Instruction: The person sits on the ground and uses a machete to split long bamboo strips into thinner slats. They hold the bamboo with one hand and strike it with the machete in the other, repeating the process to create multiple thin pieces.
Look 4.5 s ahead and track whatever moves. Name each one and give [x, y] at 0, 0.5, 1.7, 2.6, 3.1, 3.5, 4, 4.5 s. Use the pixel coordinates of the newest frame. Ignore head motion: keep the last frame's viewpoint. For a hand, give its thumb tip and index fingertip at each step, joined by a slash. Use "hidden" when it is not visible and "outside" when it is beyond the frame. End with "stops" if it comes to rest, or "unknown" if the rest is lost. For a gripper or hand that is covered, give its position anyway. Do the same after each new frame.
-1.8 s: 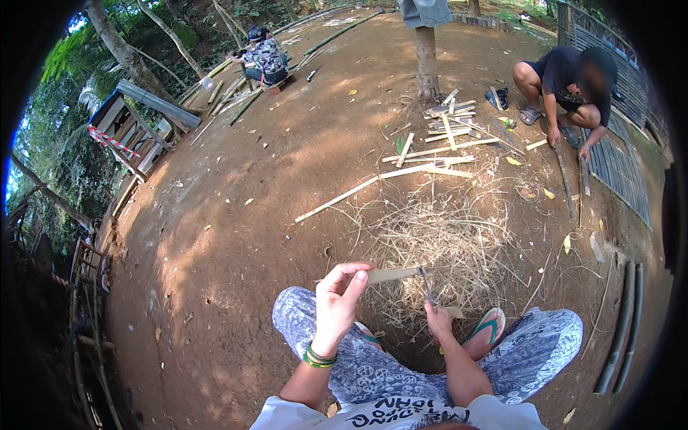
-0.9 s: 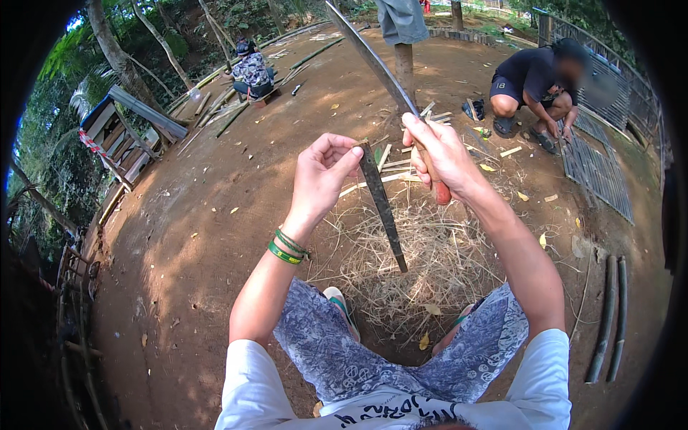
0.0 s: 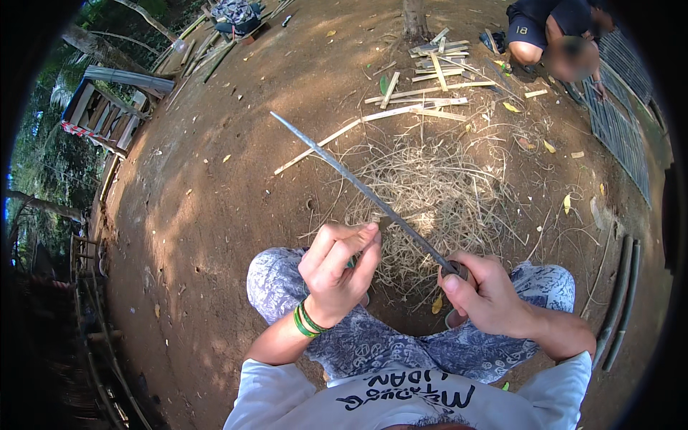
machete with reddish handle: [382, 205] [358, 249] [418, 243] [350, 227] [366, 237] [374, 237] [413, 229] [410, 237]
long flat bamboo strip with dark outer skin: [391, 218] [385, 232] hidden [375, 208] [374, 214] [361, 218] [362, 220] [355, 223]
left hand: [377, 237]/[372, 232] [385, 259]/[374, 253] [427, 166]/[426, 83] [328, 234]/[318, 241] [330, 247]/[317, 254] [313, 243]/[303, 250] [309, 246]/[301, 255] [292, 238]/[289, 243]
right hand: [441, 282]/[448, 285] [430, 311]/[443, 291] [441, 267]/[456, 281] [397, 250]/[418, 262] [405, 257]/[423, 268] [408, 251]/[421, 264] [426, 242]/[440, 259] [420, 245]/[430, 267]

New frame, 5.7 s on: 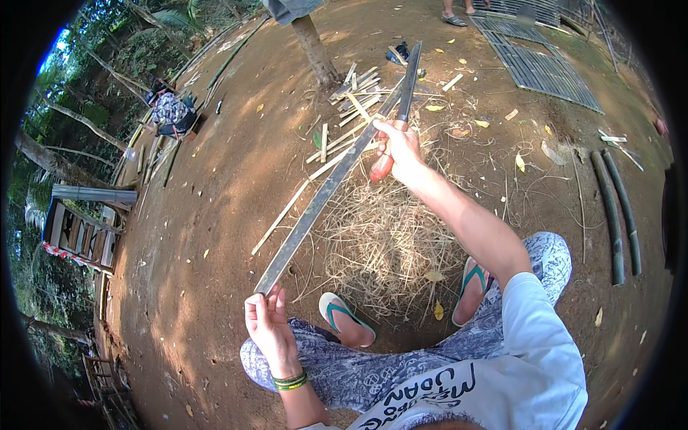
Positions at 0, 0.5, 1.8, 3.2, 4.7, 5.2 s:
machete with reddish handle: [405, 102] [374, 67] [369, 163] [385, 156] [374, 186] [381, 149]
long flat bamboo strip with dark outer skin: [330, 185] [356, 140] [365, 227] [377, 242] [368, 248] [379, 256]
left hand: [257, 297]/[260, 295] [363, 244]/[335, 204] [376, 296]/[362, 269] [381, 306]/[377, 278] [375, 324]/[370, 294] [382, 337]/[378, 306]
right hand: [374, 122]/[382, 125] [361, 110]/[370, 113] [419, 176]/[419, 171] [431, 182]/[436, 178] [421, 191]/[428, 180] [429, 174]/[434, 172]

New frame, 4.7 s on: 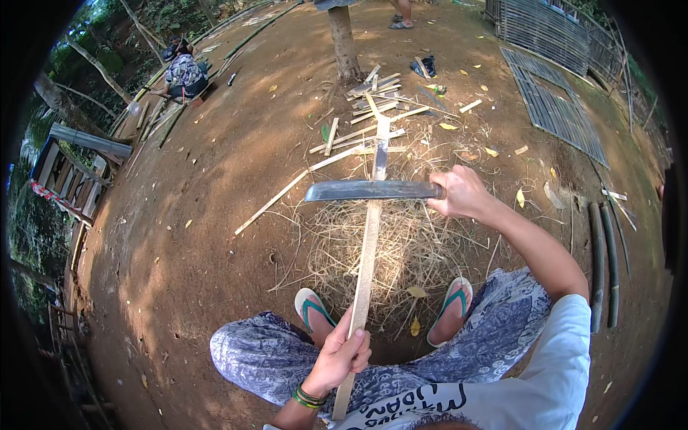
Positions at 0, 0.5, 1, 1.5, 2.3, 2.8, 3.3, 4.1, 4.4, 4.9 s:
machete with reddish handle: [385, 190] [399, 155] [456, 116] [369, 235] [375, 215] [410, 169] [438, 149] [379, 219] [425, 150] [370, 224]
long flat bamboo strip with dark outer skin: [369, 253] [378, 263] [367, 255] [366, 252] [362, 255] [373, 274] [353, 271] [364, 258] [373, 280] [357, 262]
left hand: [362, 332]/[360, 299] [366, 345]/[366, 313] [355, 338]/[360, 311] [363, 309]/[367, 285] [362, 325]/[365, 299] [361, 347]/[369, 327] [343, 331]/[357, 320] [350, 327]/[369, 321] [351, 348]/[370, 344] [344, 314]/[364, 318]
right hand: [431, 206]/[440, 197] [440, 191]/[446, 190] [463, 159]/[471, 167] [417, 227]/[424, 221] [427, 213]/[431, 205] [459, 174]/[461, 173] [468, 183]/[469, 182] [431, 207]/[436, 204] [467, 167]/[472, 170] [424, 223]/[429, 221]

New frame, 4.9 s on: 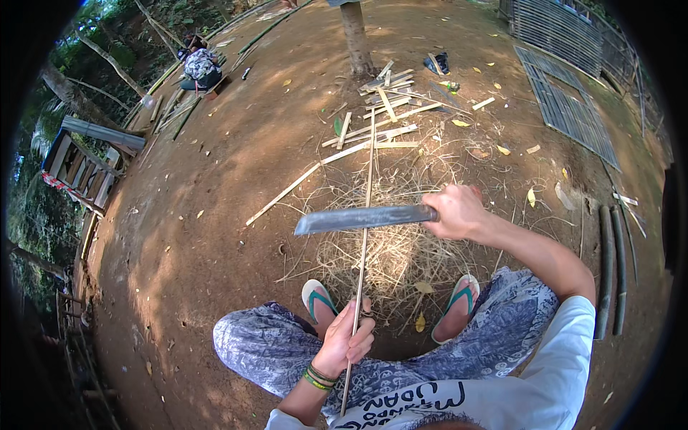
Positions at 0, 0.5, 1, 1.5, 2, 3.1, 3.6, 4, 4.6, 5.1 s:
machete with reddish handle: [378, 216] [387, 201] [458, 125] [388, 162] [439, 92] [381, 106] [383, 112] [379, 115] [391, 107] [384, 106]
long flat bamboo strip with dark outer skin: [363, 253] [371, 254] [347, 258] [373, 255] [401, 228] [388, 231] [387, 233] [390, 237] stops
left hand: [348, 304]/[368, 309] [353, 315]/[372, 323] [336, 340]/[347, 347] [355, 313]/[376, 321] [386, 294]/[388, 296] [380, 166]/[374, 164] [381, 181]/[374, 179] [386, 191]/[379, 190] [388, 193]/[384, 180] [382, 184]/[374, 175]
right hand: [432, 216]/[437, 214] [437, 205]/[444, 204] [478, 160]/[484, 165] [414, 197]/[423, 200] [423, 148]/[427, 151] [391, 179]/[392, 173] [396, 182]/[399, 181] [394, 186]/[397, 182] [398, 188]/[402, 187] [398, 184]/[402, 184]

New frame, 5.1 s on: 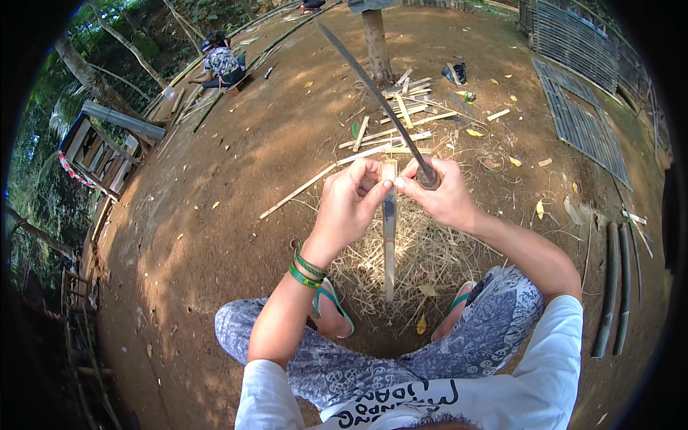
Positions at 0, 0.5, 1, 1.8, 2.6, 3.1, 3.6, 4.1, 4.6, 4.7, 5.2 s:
machete with reddish handle: [389, 111] [429, 130] [417, 133] [423, 156] [419, 126] [370, 227] [399, 166] [398, 197] [481, 112] [472, 120] [370, 235]
long flat bamboo strip with dark outer skin: [389, 231] [268, 167] [362, 219] [409, 226] [397, 200] [384, 198] [384, 213] [386, 220] [391, 243] [383, 244] [373, 205]
left hand: [384, 182]/[377, 173] [207, 138]/[201, 136] [296, 280]/[280, 282] [399, 331]/[400, 334] [399, 253]/[386, 230] [385, 245]/[390, 224] [370, 280]/[379, 257] [358, 307]/[374, 287] [344, 344]/[363, 327] [348, 332]/[365, 315] [370, 279]/[363, 251]
right hand: [398, 183]/[403, 183] [446, 166]/[455, 172] [415, 165]/[412, 176] [411, 192]/[418, 192] [413, 178]/[422, 182] [416, 218]/[424, 216] [442, 189]/[446, 188] [448, 181]/[452, 182] [494, 149]/[498, 156] [486, 158]/[492, 164] [425, 221]/[427, 215]

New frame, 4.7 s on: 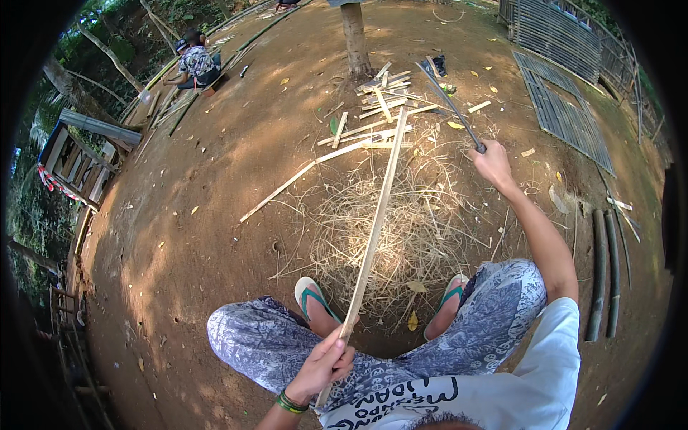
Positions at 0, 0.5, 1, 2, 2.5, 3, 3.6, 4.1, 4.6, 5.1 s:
machete with reddish handle: [457, 113] [357, 236] [407, 156] [363, 214] [431, 115] [402, 162] [398, 200] [388, 188] [389, 173] [439, 127]
long flat bamboo strip with dark outer skin: [372, 245] [360, 205] [369, 225] [355, 207] [371, 225] [370, 227] [371, 237] [365, 228] [365, 224] [362, 221]
left hand: [343, 340]/[358, 320] [361, 284]/[352, 255] [350, 341]/[346, 310] [338, 299]/[349, 273] [333, 335]/[354, 317] [343, 316]/[364, 304] [338, 335]/[360, 328] [340, 313]/[362, 305] [337, 315]/[362, 309] [348, 291]/[363, 277]
right hand: [472, 151]/[478, 157] [414, 219]/[415, 212] [450, 167]/[452, 164] [418, 205]/[423, 202] [461, 153]/[466, 156] [444, 185]/[448, 185] [450, 180]/[452, 180] [437, 199]/[442, 197] [440, 181]/[446, 185] [453, 168]/[463, 177]

